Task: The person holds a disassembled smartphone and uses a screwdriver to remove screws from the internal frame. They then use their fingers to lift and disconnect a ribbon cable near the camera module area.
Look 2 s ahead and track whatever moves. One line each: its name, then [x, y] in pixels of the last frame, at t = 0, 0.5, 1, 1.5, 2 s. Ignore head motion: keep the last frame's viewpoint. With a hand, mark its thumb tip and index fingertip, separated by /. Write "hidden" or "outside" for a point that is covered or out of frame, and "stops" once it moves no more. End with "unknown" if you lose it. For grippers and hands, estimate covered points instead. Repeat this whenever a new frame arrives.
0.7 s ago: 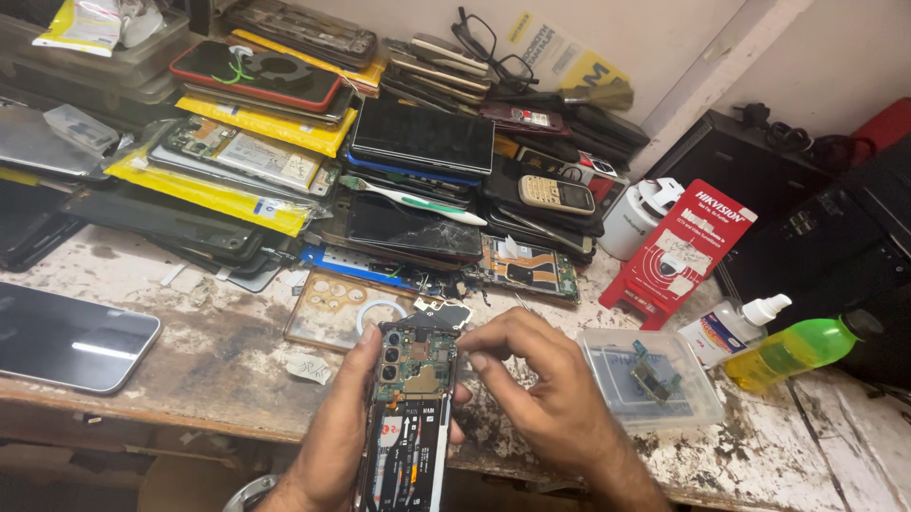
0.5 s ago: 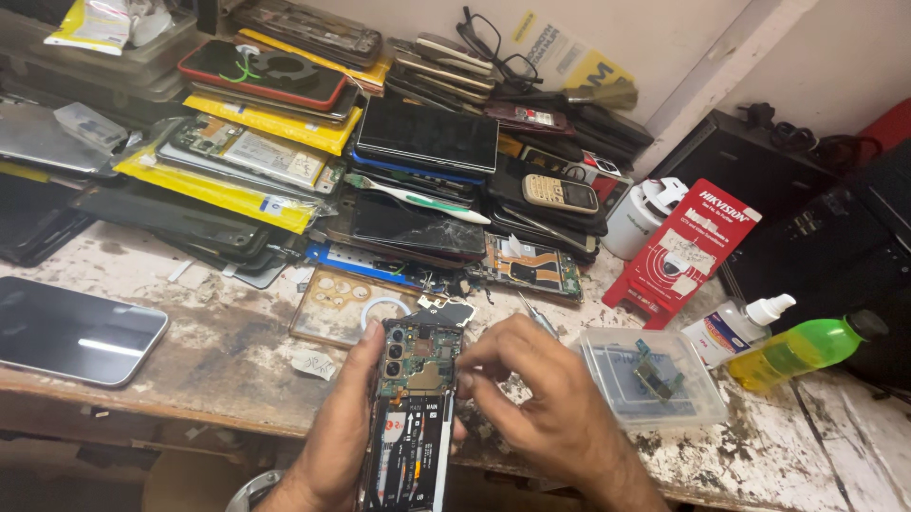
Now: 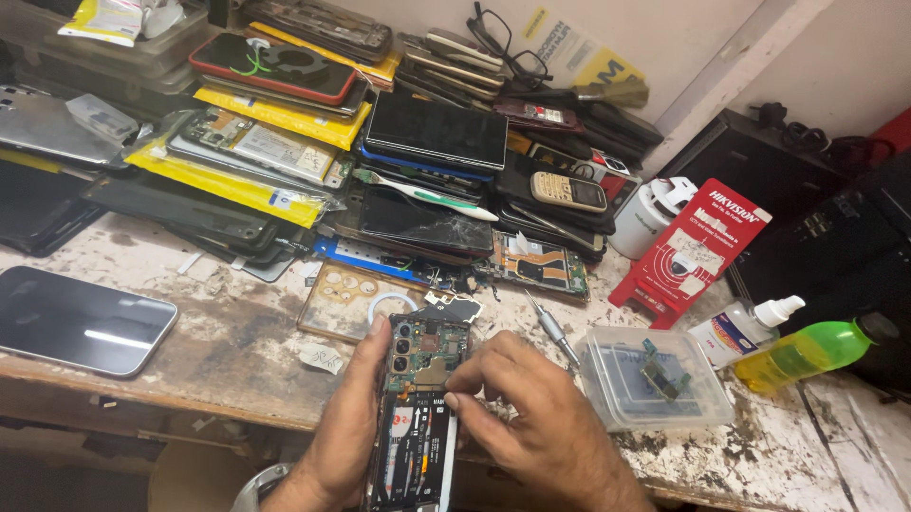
left hand: [376, 325]/[450, 347] [392, 332]/[466, 356] [383, 330]/[450, 351] [396, 337]/[462, 366] [393, 338]/[458, 358]
right hand: [456, 404]/[460, 385] [449, 406]/[463, 391] [438, 411]/[446, 396] [442, 411]/[453, 397] [428, 414]/[435, 391]

